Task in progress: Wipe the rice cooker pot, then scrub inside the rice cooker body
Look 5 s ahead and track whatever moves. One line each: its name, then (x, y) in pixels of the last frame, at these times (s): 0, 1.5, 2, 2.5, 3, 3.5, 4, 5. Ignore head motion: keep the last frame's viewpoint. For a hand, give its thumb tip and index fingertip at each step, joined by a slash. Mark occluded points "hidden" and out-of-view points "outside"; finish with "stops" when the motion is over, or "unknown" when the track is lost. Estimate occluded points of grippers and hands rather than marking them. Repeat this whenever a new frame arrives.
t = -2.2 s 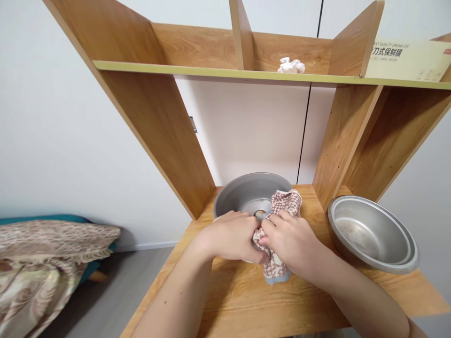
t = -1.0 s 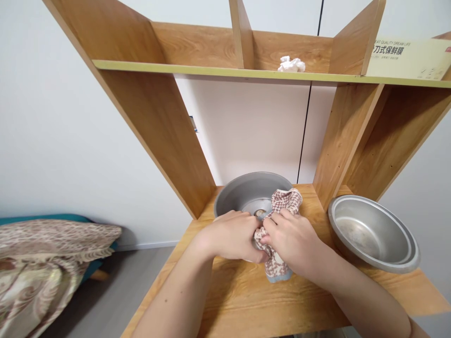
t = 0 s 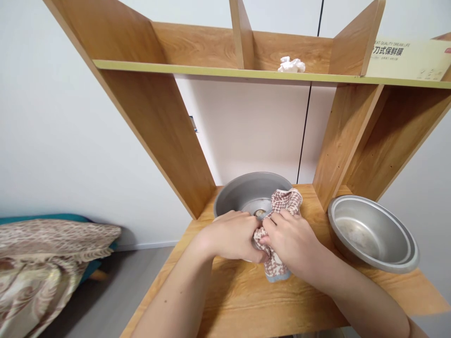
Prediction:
right hand: (259, 240)/(268, 234) (269, 235)/(276, 232) (262, 239)/(271, 235) (268, 234)/(276, 233) (265, 237)/(274, 233) stops

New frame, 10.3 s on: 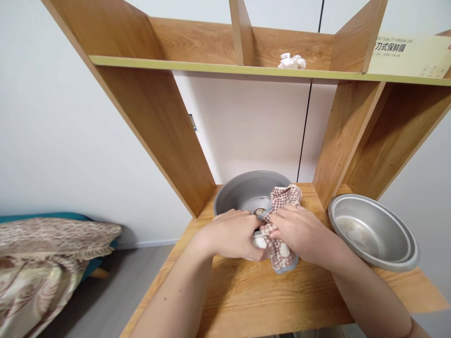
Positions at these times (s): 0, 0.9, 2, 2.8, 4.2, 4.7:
brown and white checkered cloth: (282, 230) (276, 235) (277, 236) (277, 237) (276, 237) (279, 235)
right hand: (269, 233)/(276, 233) (255, 239)/(266, 236) (257, 242)/(268, 235) (257, 242)/(267, 235) (258, 241)/(267, 236) (264, 241)/(272, 236)

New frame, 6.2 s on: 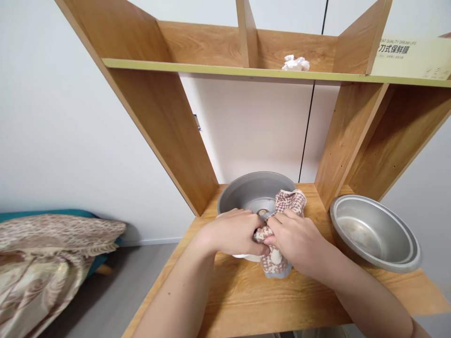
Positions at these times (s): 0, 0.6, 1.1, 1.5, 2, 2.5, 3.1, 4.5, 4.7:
right hand: (263, 241)/(271, 235) (255, 250)/(267, 234) (261, 254)/(274, 232) (254, 250)/(270, 233) (247, 248)/(268, 236) (254, 238)/(271, 230) (258, 240)/(276, 228) (249, 246)/(268, 234) (251, 246)/(269, 233)

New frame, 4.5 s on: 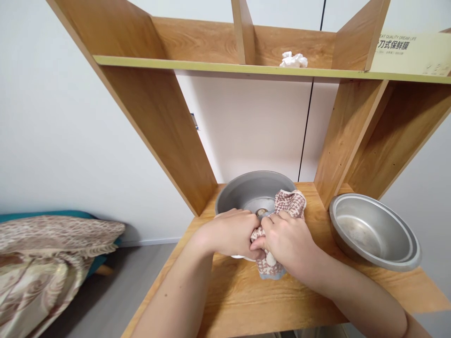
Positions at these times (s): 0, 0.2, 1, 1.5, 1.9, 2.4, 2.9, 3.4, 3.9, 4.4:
right hand: (248, 246)/(267, 233) (250, 246)/(267, 233) (251, 244)/(267, 233) (257, 244)/(268, 232) (260, 242)/(271, 233) (260, 242)/(272, 232) (253, 247)/(269, 230) (261, 250)/(281, 232) (250, 253)/(273, 227) (259, 253)/(276, 221)

